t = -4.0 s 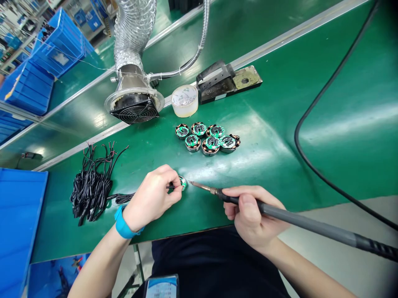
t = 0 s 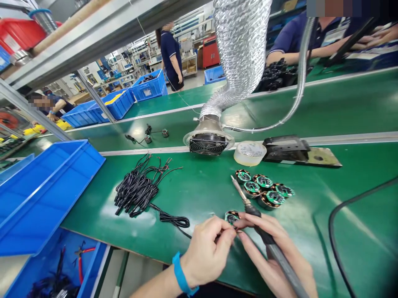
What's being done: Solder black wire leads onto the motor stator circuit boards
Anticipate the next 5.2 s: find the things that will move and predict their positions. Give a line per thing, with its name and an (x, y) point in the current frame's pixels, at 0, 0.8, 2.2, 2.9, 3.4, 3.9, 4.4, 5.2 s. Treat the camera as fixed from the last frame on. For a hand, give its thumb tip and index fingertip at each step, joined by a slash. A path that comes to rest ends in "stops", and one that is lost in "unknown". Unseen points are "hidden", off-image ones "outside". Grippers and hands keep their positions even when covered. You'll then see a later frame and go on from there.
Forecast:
soldering iron: (271, 245) (276, 250) (262, 242) (304, 262) (346, 288) (347, 291) (361, 297) (357, 292)
bundled black wire lead: (175, 220) (176, 217) (175, 212) (179, 211) (180, 211) stops
left hand: (231, 231)/(231, 239) (232, 231)/(232, 238) (227, 215)/(225, 220) (228, 223)/(230, 226) stops
right hand: (241, 231)/(241, 217) (242, 233)/(249, 218) (236, 225)/(240, 205) (269, 241)/(268, 223) (305, 262)/(293, 253) (302, 262)/(289, 253) (319, 272)/(301, 258) (313, 265)/(300, 255)

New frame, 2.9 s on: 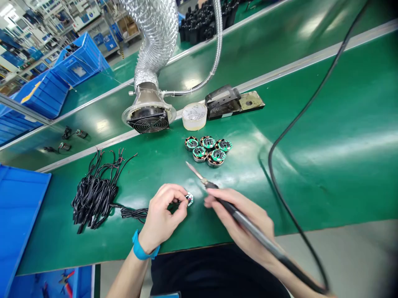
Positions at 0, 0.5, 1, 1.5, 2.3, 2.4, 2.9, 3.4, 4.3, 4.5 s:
soldering iron: (236, 214) (264, 222) (265, 223) (273, 224) (270, 222) (269, 222) (276, 224) stops
right hand: (213, 205)/(208, 192) (239, 211)/(229, 209) (238, 212)/(228, 209) (249, 214)/(236, 210) (244, 211)/(234, 209) (241, 211)/(232, 209) (249, 210)/(237, 208) stops

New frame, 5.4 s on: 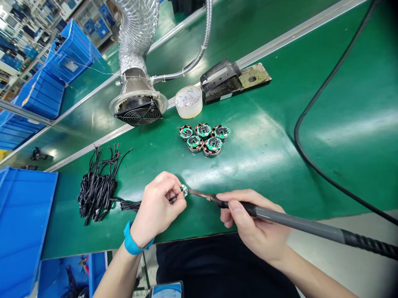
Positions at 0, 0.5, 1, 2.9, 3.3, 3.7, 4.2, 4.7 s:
soldering iron: (259, 212) (262, 215) (252, 198) hidden (223, 161) (218, 191) (223, 207) (224, 205)
motor stator with green board: (183, 190) (183, 191) (185, 196) (95, 117) (70, 133) stops
motor stator with green board: (213, 147) (213, 147) (213, 147) hidden (212, 157) (205, 184) (202, 188) (199, 188)
bundled black wire lead: (131, 205) (131, 205) (129, 209) hidden (93, 145) stops
bundled black wire lead: hidden hidden hidden hidden hidden (99, 210) (123, 209) (128, 209)
left hand: (176, 195)/(178, 201) (175, 197)/(177, 202) (175, 196)/(176, 201) (112, 113)/(108, 117) (126, 170)/(118, 174) (112, 198)/(113, 196) (165, 203)/(162, 192) (181, 201)/(182, 204)
right hand: (226, 199)/(220, 199) (230, 201)/(221, 199) (228, 174)/(221, 162) unknown

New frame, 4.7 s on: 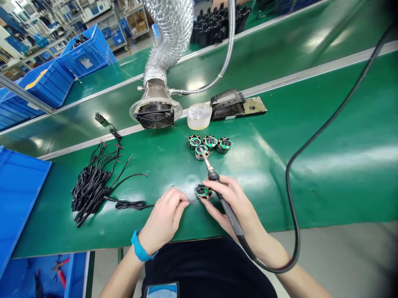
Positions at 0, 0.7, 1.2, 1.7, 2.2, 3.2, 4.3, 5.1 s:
soldering iron: (228, 209) (213, 212) (220, 210) (240, 212) (274, 222) (276, 219) (273, 221) (270, 218)
motor stator with green board: (203, 191) (196, 195) stops
bundled black wire lead: (131, 204) (132, 201) stops
left hand: (185, 202)/(185, 206) (182, 194)/(180, 198) (192, 196)/(192, 199) (193, 197)/(194, 199) (192, 197)/(193, 201) (192, 198)/(193, 201) (190, 202)/(197, 196) (189, 202)/(197, 197)
right hand: (207, 198)/(204, 183) (194, 201)/(197, 183) (198, 208)/(199, 185) (215, 201)/(213, 186) (254, 207)/(237, 209) (257, 204)/(239, 205) (251, 205)/(235, 207) (246, 203)/(233, 206)

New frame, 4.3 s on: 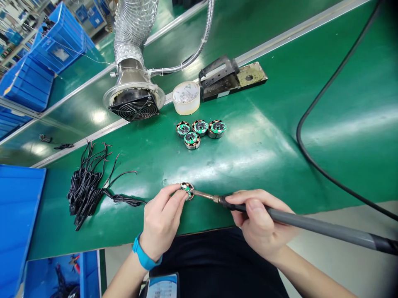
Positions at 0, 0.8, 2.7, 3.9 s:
soldering iron: (269, 214) (266, 212) (215, 147) (223, 154)
motor stator with green board: (216, 128) (216, 128) (204, 136) (210, 147)
bundled black wire lead: (127, 199) (127, 200) hidden (60, 140)
right hand: (245, 197)/(228, 201) (239, 195)/(224, 200) (209, 141)/(200, 127) (205, 150)/(204, 135)

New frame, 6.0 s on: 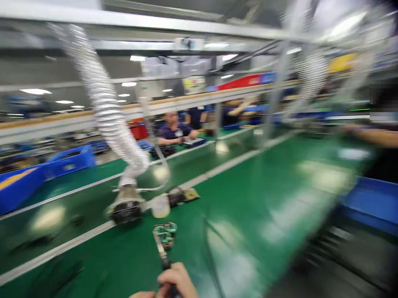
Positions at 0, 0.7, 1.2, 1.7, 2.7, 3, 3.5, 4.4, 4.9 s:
soldering iron: hidden outside outside outside (193, 295) (217, 289) (210, 290) (217, 297) (213, 297)
motor stator with green board: hidden (166, 285) (169, 287) (170, 289) outside stops

